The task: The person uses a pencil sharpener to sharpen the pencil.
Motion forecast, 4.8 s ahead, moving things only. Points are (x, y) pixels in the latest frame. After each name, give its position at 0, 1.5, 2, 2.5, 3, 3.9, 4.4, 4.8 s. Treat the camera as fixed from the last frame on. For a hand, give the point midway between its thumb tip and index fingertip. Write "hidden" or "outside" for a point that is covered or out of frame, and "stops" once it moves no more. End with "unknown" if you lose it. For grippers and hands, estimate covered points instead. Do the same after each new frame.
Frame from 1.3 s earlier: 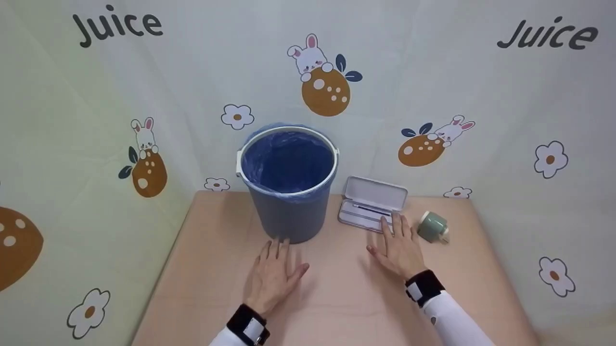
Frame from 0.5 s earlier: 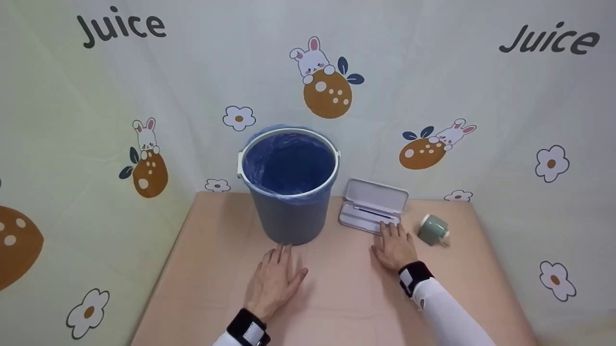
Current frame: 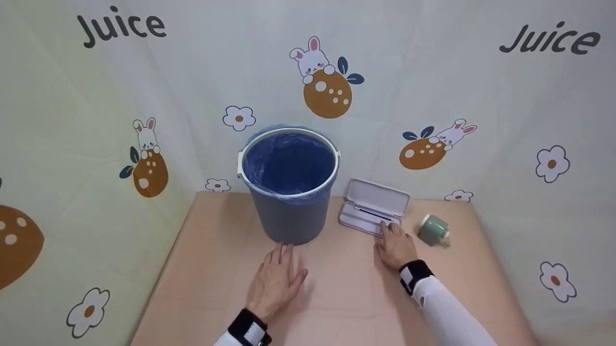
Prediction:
lavender hinged pencil case: (373, 209) (363, 241) (353, 251) (340, 261) (331, 263) (323, 265) (316, 264) (316, 264)
dark striped pencil: (373, 213) (363, 244) (354, 254) (341, 264) (332, 266) (322, 269) stops
left hand: (293, 260) (306, 265) (311, 266) (311, 267) (308, 271) (294, 275) (288, 274) (288, 275)
right hand: (377, 236) (377, 267) (371, 274) (359, 284) (348, 287) (341, 277) (335, 270) (334, 271)

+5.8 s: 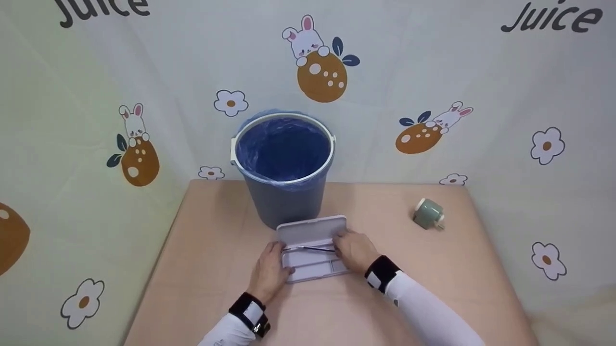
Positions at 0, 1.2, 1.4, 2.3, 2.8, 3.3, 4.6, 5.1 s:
dark striped pencil: (319, 249) (319, 241) (318, 242) (315, 247) (310, 244) (309, 244) stops
left hand: (284, 260) (315, 247) (315, 248) (310, 253) (305, 251) (303, 251) stops
right hand: (335, 251) (330, 243) (330, 243) (342, 238) (364, 225) (386, 212) (413, 210) (418, 210)

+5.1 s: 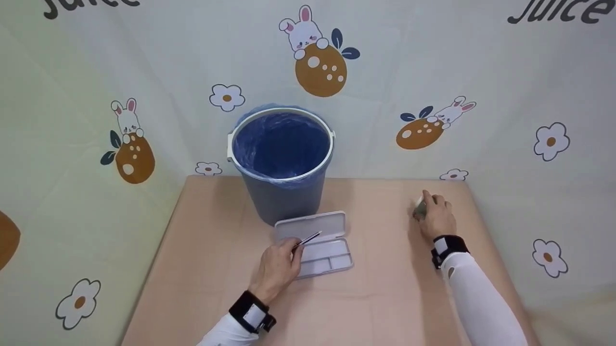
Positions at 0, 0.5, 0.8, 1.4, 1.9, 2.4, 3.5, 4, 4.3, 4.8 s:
dark striped pencil: (303, 242) (305, 242) (306, 242) (309, 244) (313, 245) (323, 245) (337, 244) (341, 243) stops
green hand-crank pencil sharpener: (425, 209) (419, 210) (409, 209) (384, 222) (373, 231) (372, 243) (369, 245) stops
left hand: (298, 249) (299, 249) (301, 249) (305, 250) (309, 251) (319, 249) (333, 251) stops
right hand: (418, 206) (417, 208) (406, 207) (378, 220) (368, 231) (366, 241) (361, 245) stops

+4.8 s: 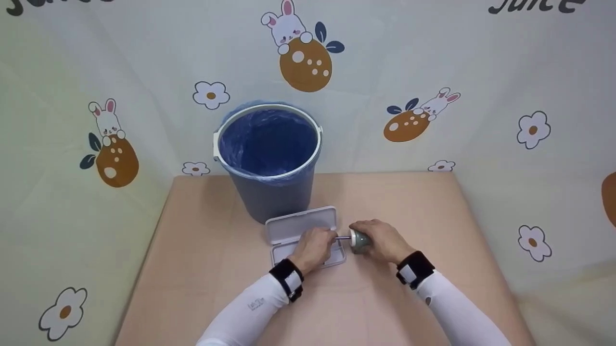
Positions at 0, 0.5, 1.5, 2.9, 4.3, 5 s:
left hand: (328, 245) (330, 245) (329, 245) (354, 239) (360, 242) (361, 242)
right hand: (353, 241) (352, 241) (352, 241) (359, 237) (379, 242) (374, 227)

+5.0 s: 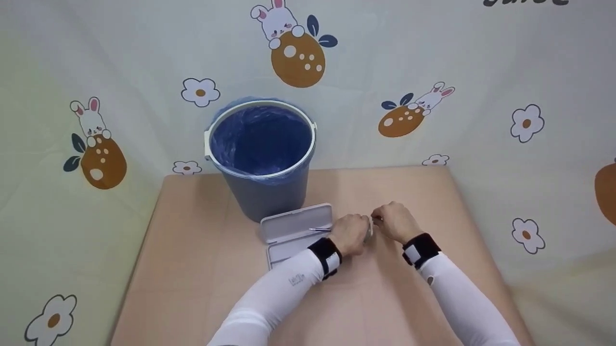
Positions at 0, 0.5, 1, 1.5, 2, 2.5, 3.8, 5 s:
right hand: (370, 223) (367, 228) (375, 237) (376, 243) (374, 243) (372, 248) (379, 242) (372, 228)

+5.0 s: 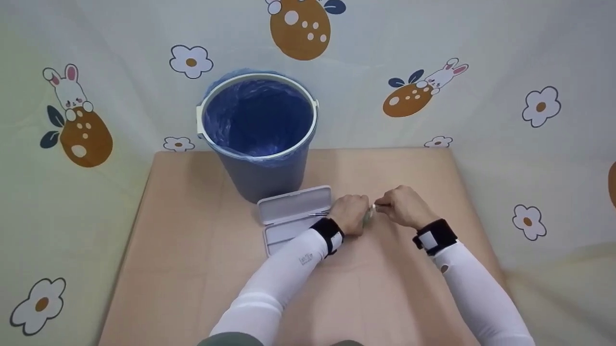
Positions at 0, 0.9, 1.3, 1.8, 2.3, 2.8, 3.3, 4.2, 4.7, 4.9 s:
right hand: (372, 211) (369, 202) (369, 206) (369, 212) (374, 219) (374, 226) (373, 235) (379, 227) (374, 217) (373, 212)

